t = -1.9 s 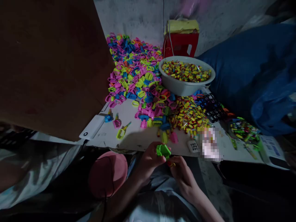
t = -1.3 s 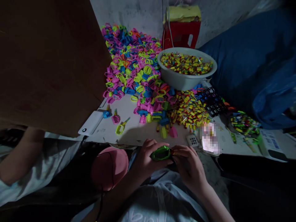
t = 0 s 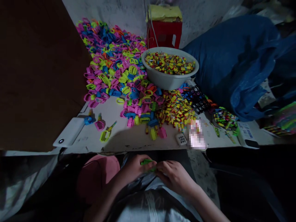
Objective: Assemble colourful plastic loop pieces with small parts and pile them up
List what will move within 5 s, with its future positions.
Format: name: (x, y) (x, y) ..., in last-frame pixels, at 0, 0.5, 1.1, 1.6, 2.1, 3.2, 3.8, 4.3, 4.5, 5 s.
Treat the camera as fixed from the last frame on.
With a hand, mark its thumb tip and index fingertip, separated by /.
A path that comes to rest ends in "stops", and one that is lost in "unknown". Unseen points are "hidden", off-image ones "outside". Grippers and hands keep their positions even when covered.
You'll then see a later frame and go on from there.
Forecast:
green plastic loop piece: (147, 163) (149, 157) (149, 161) (147, 164) (109, 138) hidden (105, 136) stops
yellow plastic loop piece: (153, 134) (153, 134) (153, 134) (153, 134) (153, 134) (153, 134) (152, 133) (148, 146) (146, 147) (144, 151)
small yellow and red part: (162, 161) (162, 159) (161, 163) (133, 143) (119, 133) hidden (113, 129) stops
small yellow and red part: hidden hidden hidden hidden hidden hidden hidden (159, 145) (156, 152) (156, 150)
left hand: (155, 162)/(154, 166) (160, 163)/(156, 150) (160, 166)/(156, 152) (156, 166)/(155, 164) (115, 138)/(109, 136) unknown
right hand: (157, 172)/(158, 173) (166, 163)/(164, 159) (165, 164)/(161, 162) (159, 169)/(158, 174) (189, 133)/(199, 126) (189, 130)/(201, 124) (176, 126)/(180, 127) (167, 146)/(162, 140) (163, 150)/(157, 147) (161, 151)/(157, 148)

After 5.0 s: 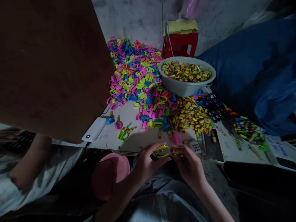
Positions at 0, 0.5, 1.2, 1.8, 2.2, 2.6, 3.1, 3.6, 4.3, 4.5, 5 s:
yellow plastic loop piece: (161, 151) (160, 160) (122, 135) stops
pink plastic loop piece: (175, 139) (175, 139) (175, 139) (173, 137) (165, 146) (165, 149) (165, 151) (141, 139) (116, 127) stops
pink plastic loop piece: (145, 125) (145, 125) (145, 125) (145, 125) (145, 125) (145, 125) (145, 125) (145, 125) (144, 123) (147, 133) (156, 146)
small yellow and red part: (173, 150) (171, 161) (127, 128) (126, 129) (126, 129) (126, 129) (126, 129) (126, 129) hidden hidden hidden
small yellow and red part: hidden hidden hidden hidden hidden hidden hidden hidden hidden (168, 144) (161, 156)
left hand: (170, 158)/(166, 144) (169, 168)/(166, 160) (126, 134)/(120, 131) (174, 139)/(174, 140) (172, 152)/(166, 142) (172, 156)/(169, 144) (173, 158)/(169, 145) (146, 142)/(145, 136) (146, 126)/(145, 123) (150, 137)/(149, 133) (159, 150)/(157, 142)
right hand: (175, 154)/(172, 151) (170, 164)/(170, 162) (188, 142)/(184, 142) (180, 148)/(176, 144) (181, 151)/(177, 147) (179, 153)/(177, 151) (177, 157)/(175, 155) (176, 142)/(176, 136) (179, 136)/(175, 133) (172, 148)/(166, 146) (170, 164)/(163, 160)

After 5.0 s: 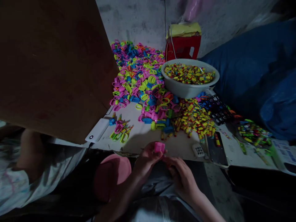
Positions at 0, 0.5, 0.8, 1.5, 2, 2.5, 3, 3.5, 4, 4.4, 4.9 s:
pink plastic loop piece: (159, 148) (163, 154) (162, 157) (118, 128) (131, 127) stops
yellow plastic loop piece: (153, 126) (153, 126) (153, 126) (153, 126) (152, 125) (162, 149) (164, 151) (165, 152) (156, 158) (113, 123) (115, 120)
small yellow and red part: (165, 158) (174, 154) (173, 157) (127, 124) (134, 120) stops
small yellow and red part: hidden hidden hidden hidden (174, 147) (173, 149) (175, 151) (175, 153) (139, 130) (120, 118) (120, 114)
left hand: (161, 152)/(159, 144) (170, 161)/(167, 146) (169, 164)/(166, 152) (123, 128)/(119, 124) (155, 126)/(153, 127) (166, 157)/(162, 143) (168, 159)/(166, 144) (170, 160)/(167, 147) (159, 162)/(160, 154) (118, 125)/(113, 119) (149, 123)/(148, 121)
right hand: (172, 166)/(166, 163) (177, 158)/(173, 157) (172, 161)/(170, 160) (168, 141)/(169, 140) (176, 148)/(173, 144) (174, 152)/(172, 148) (177, 154)/(174, 152) (176, 158)/(173, 156) (164, 162)/(165, 162) (166, 145)/(160, 141) (167, 149)/(165, 147)

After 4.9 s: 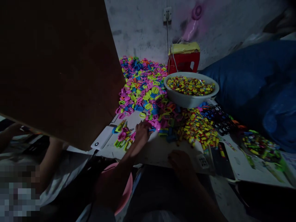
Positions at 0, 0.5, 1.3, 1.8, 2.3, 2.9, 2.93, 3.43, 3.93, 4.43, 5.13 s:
blue plastic loop piece: (151, 129) (162, 152) (165, 161) (165, 162) (166, 165) (162, 168) (162, 168) (118, 132) (132, 136) stops
yellow plastic loop piece: hidden hidden hidden hidden hidden hidden hidden hidden hidden (160, 144) (165, 155)
left hand: (153, 131)/(152, 129) (163, 157)/(161, 150) (174, 171)/(172, 156) (174, 170)/(172, 155) (175, 173)/(173, 157) (171, 177)/(171, 173) (171, 176)/(170, 173) (123, 133)/(118, 130) (163, 135)/(163, 133) (158, 145)/(156, 142) (170, 163)/(169, 151)
right hand: (171, 158)/(168, 156) (174, 168)/(169, 162) (180, 169)/(176, 164) (181, 169)/(176, 168) (182, 168)/(177, 168) (172, 179)/(174, 183) (172, 179)/(172, 183) (179, 150)/(176, 145) (177, 160)/(173, 159) (172, 156)/(167, 155) (178, 158)/(175, 157)

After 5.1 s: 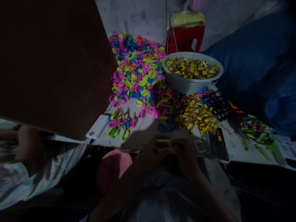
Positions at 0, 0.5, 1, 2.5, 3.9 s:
yellow plastic loop piece: (163, 143) (163, 144) (162, 144) (119, 112) (119, 112)
pink plastic loop piece: (142, 114) (142, 114) (142, 114) (149, 125) (166, 150)
left hand: (168, 150)/(167, 139) (170, 150)/(165, 140) (168, 148)/(164, 141) (145, 131)/(149, 130) (169, 155)/(164, 136)
right hand: (176, 145)/(173, 144) (175, 149)/(172, 148) (172, 152)/(170, 149) (181, 141)/(176, 138) (176, 154)/(177, 152)

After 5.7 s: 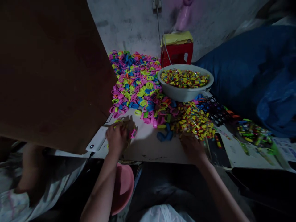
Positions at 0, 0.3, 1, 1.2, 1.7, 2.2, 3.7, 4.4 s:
blue plastic loop piece: (160, 136) (161, 135) (163, 151) (162, 152) (162, 157) (161, 163) hidden hidden
blue plastic loop piece: (169, 136) (169, 136) (169, 136) (169, 136) (169, 136) (169, 136) (161, 143) (163, 155)
small yellow and red part: hidden hidden (168, 155) (169, 159) (176, 156) (175, 166) hidden hidden
small yellow and red part: hidden hidden hidden hidden hidden hidden (169, 160) (177, 154)
left hand: (127, 130)/(125, 123) (162, 139)/(161, 134) (160, 150)/(162, 144) (164, 155)/(163, 145) (171, 165)/(167, 148) (170, 169)/(169, 157) (164, 149)/(159, 138) (170, 162)/(169, 147)
right hand: (184, 142)/(181, 139) (186, 143)/(181, 139) (166, 159)/(165, 155) (171, 161)/(167, 157) (179, 158)/(174, 155) (173, 169)/(174, 170) (172, 161)/(168, 160) (177, 156)/(171, 153)

